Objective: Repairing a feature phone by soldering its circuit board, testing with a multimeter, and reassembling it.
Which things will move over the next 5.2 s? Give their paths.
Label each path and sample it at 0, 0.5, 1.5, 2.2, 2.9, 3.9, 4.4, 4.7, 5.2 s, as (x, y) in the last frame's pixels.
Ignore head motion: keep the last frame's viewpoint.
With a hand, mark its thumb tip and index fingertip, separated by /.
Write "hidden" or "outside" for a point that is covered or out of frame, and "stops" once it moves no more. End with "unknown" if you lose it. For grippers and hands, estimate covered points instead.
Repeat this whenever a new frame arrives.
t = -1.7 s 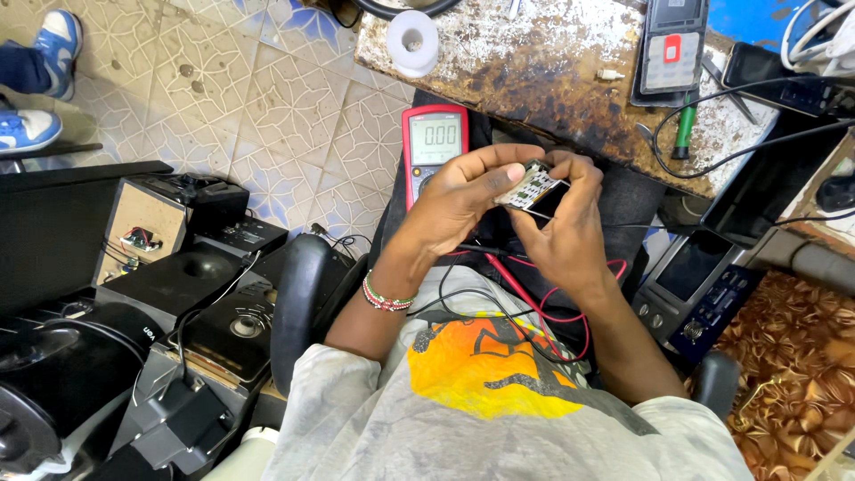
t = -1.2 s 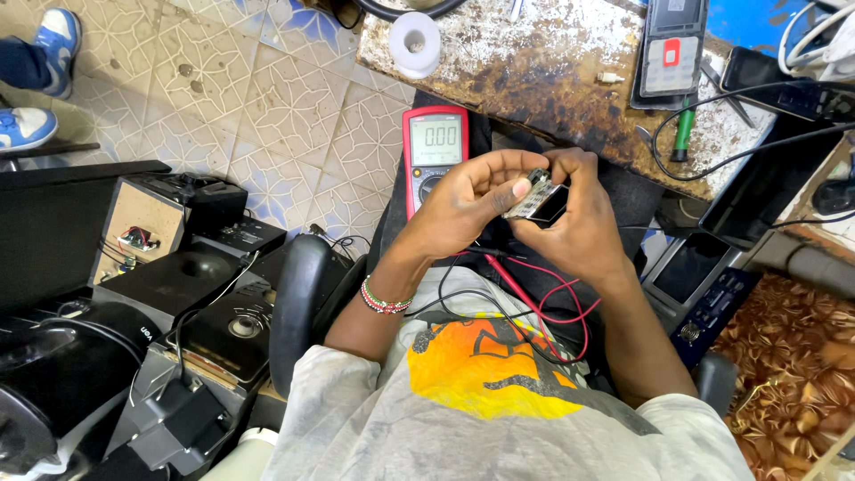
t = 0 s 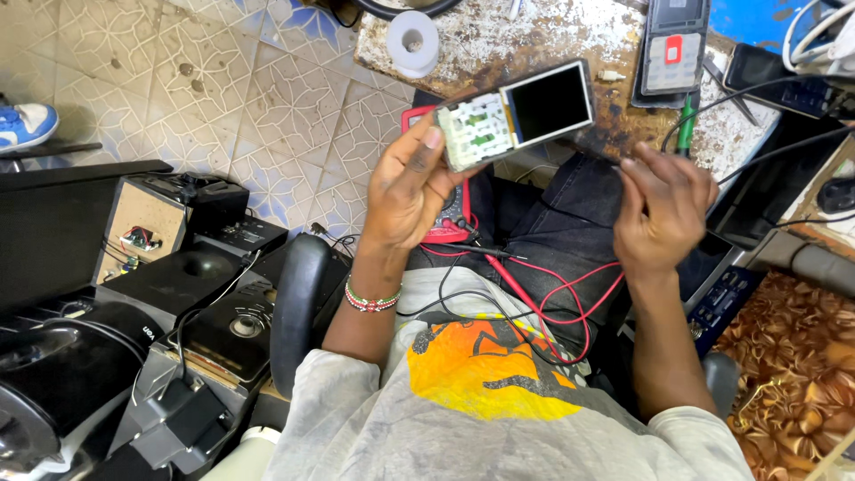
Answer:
phone circuit board with screen: (513, 118) (535, 148) (537, 146) (547, 153) (520, 176) (518, 151) (522, 159) (525, 158) (588, 135)
black phone rear housing: (516, 120) (538, 148) (538, 150) (547, 157) (522, 175) (492, 155) (491, 147) (493, 148) (480, 139)
left hand: (436, 137)/(463, 103) (465, 157)/(495, 115) (475, 162)/(500, 112) (482, 169)/(510, 118) (456, 157)/(492, 126) (480, 162)/(488, 146) (490, 170)/(485, 153) (481, 166)/(477, 154) (463, 122)/(457, 93)
right hand: (626, 165)/(624, 164) (541, 192)/(534, 188) (533, 194)/(536, 186) (535, 203)/(542, 196) (542, 220)/(578, 135) (515, 203)/(548, 160) (512, 201)/(564, 158) (515, 203)/(566, 161) (562, 189)/(608, 153)

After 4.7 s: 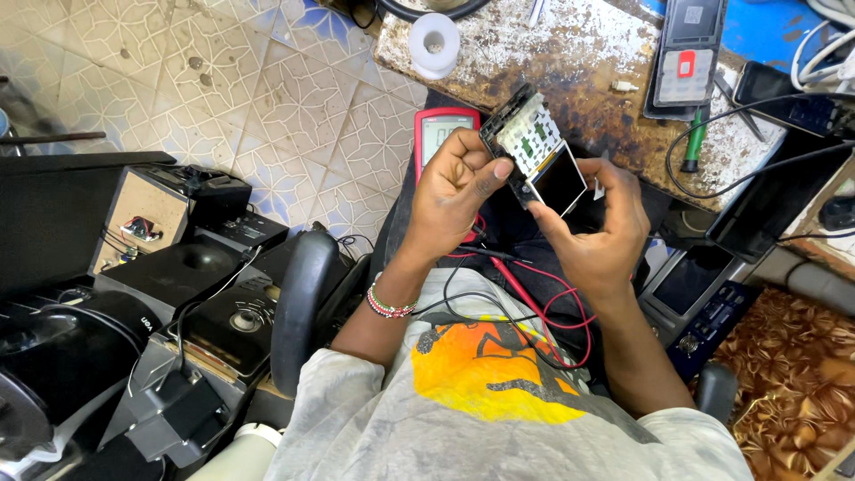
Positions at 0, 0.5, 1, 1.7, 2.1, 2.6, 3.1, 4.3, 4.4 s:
phone circuit board with screen: (542, 158) (606, 137) (666, 140) (554, 162) (554, 158) (549, 165) (538, 177) (514, 184) (512, 184)
black phone rear housing: (510, 147) (501, 135) (513, 77) (523, 147) (533, 143) (543, 155) (535, 169) (523, 174) (522, 174)
left hand: (497, 165)/(494, 152) (487, 118)/(481, 90) (525, 98)/(569, 56) (494, 133)/(511, 123) (527, 150)/(525, 125) (521, 151)/(524, 102) (534, 156)/(534, 102) (502, 150)/(505, 125) (503, 149)/(501, 122)
right hand: (531, 201)/(584, 162) (579, 190)/(624, 156) (634, 195)/(674, 173) (539, 202)/(599, 171) (535, 198)/(598, 170) (527, 201)/(590, 173) (522, 211)/(577, 176) (562, 229)/(558, 214) (559, 229)/(556, 214)

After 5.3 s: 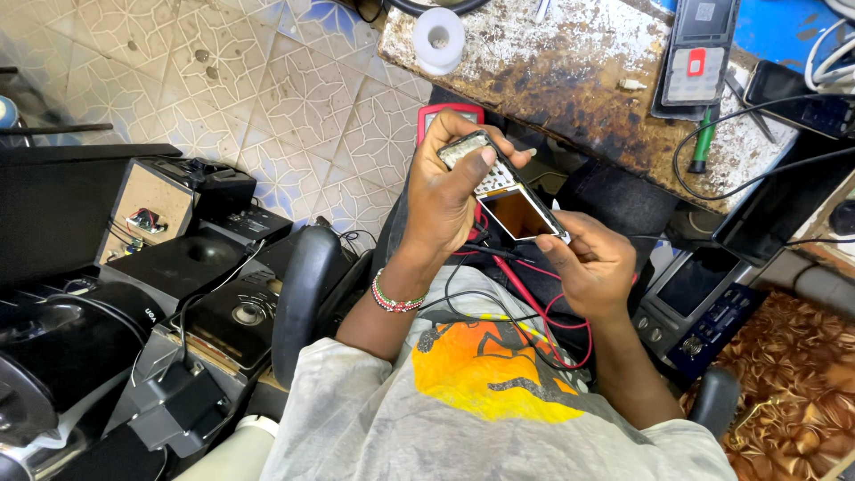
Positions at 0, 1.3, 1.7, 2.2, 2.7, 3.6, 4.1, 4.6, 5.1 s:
phone circuit board with screen: (500, 191) (560, 219) (561, 218) (566, 218) (560, 215) (519, 193) (521, 201) (520, 208) (514, 201)
black phone rear housing: (510, 184) (563, 211) (565, 210) (570, 210) (573, 192) (520, 187) (522, 196) (521, 201) (515, 194)
left hand: (495, 150)/(480, 133) (552, 248)/(578, 211) (544, 201)/(579, 202) (562, 208)/(590, 220) (559, 192)/(578, 165) (535, 175)/(527, 122) (539, 177)/(548, 148) (530, 174)/(541, 156) (524, 162)/(533, 145)
right hand: (543, 237)/(546, 221) (625, 180)/(602, 172) (625, 183)/(598, 172) (613, 188)/(601, 176) (590, 202)/(586, 179) (545, 212)/(546, 203) (549, 208)/(544, 205) (546, 215)/(541, 211) (539, 214)/(533, 202)

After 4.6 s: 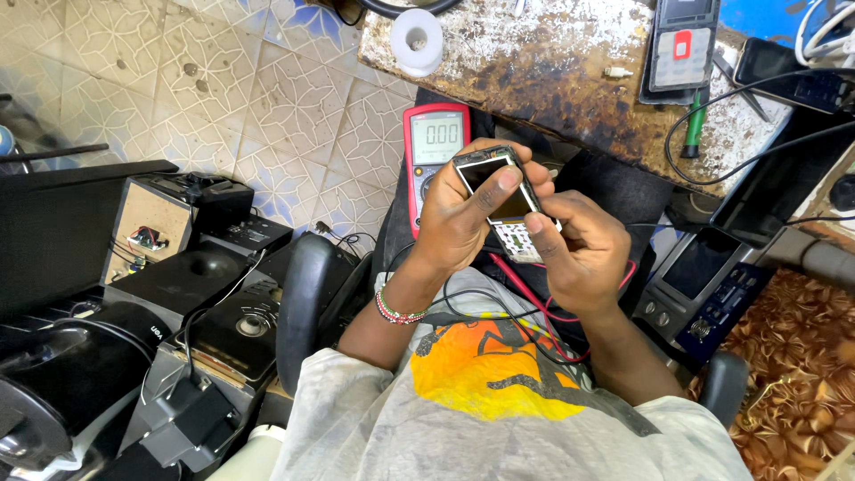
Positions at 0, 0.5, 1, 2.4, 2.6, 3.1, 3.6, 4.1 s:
phone circuit board with screen: (506, 207) (500, 200) (511, 159) (520, 143) (475, 135) (466, 145) (474, 158) (475, 149)
black phone rear housing: (506, 200) (500, 194) (511, 152) (520, 137) (476, 128) (466, 139) (474, 152) (484, 146)
left hand: (513, 173)/(524, 153) (506, 161)/(515, 142) (525, 194)/(532, 142) (511, 184)/(532, 137) (478, 177)/(480, 118) (469, 190)/(473, 131) (489, 177)/(480, 131) (482, 178)/(484, 114)
right hand: (533, 212)/(527, 208) (525, 212)/(520, 200) (545, 202)/(532, 214) (546, 203)/(530, 195) (542, 200)/(524, 185) (575, 95)/(567, 75) (682, 40)/(688, 38) (688, 42)/(690, 40)

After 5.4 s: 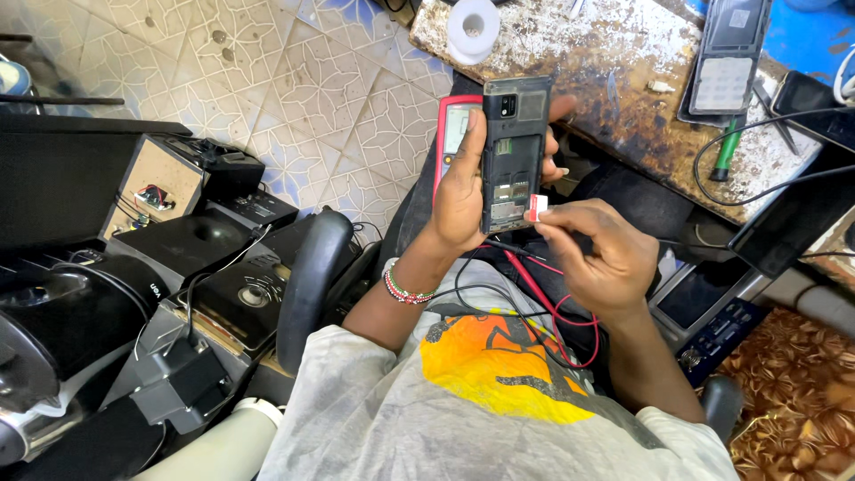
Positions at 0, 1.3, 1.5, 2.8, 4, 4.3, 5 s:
black phone rear housing: (514, 154) (524, 169) (524, 167) (515, 158) (567, 136) (543, 154) (558, 181)
red and white SIM card: (537, 208) (525, 192) (523, 188) (521, 176) (554, 145) (534, 156) (549, 178)
left hand: (474, 113)/(560, 107) (507, 118)/(579, 135) (506, 118)/(574, 130) (485, 110)/(573, 117) (502, 140)/(528, 110) (498, 131)/(516, 153) (534, 156)/(545, 192)
right hand: (541, 222)/(545, 217) (541, 183)/(533, 180) (539, 180)/(531, 177) (516, 221)/(537, 153) (575, 183)/(611, 141) (547, 189)/(539, 190) (553, 179)/(549, 164)

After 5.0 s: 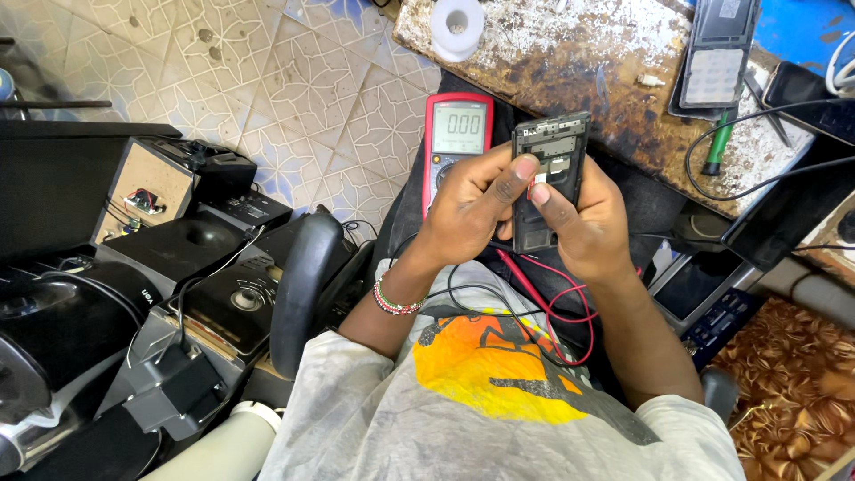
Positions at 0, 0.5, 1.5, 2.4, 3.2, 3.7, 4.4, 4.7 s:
black phone rear housing: (548, 183) (549, 182) (553, 184) (532, 182) (523, 171) (509, 169) stops
red and white SIM card: (536, 183) (537, 185) (539, 174) (530, 211) (521, 201) (506, 199) stops
phone front cover with keypad: (719, 49) (719, 49) (719, 49) (722, 46) (636, 28) (623, 33) stops
black phone battery: hidden hidden hidden hidden (728, 20) (724, 29) (726, 32) (748, 58)
left hand: (521, 159)/(533, 196) (520, 161)/(532, 197) (523, 164)/(539, 193) (509, 145)/(577, 179) (498, 139)/(570, 166) (478, 137)/(553, 162) stops
right hand: (543, 181)/(539, 164) (540, 186)/(536, 173) (539, 187)/(535, 176) (687, 49)/(772, 1) (608, 36)/outside (713, 57)/outside (725, 50)/(750, 11) (743, 58)/(758, 40)

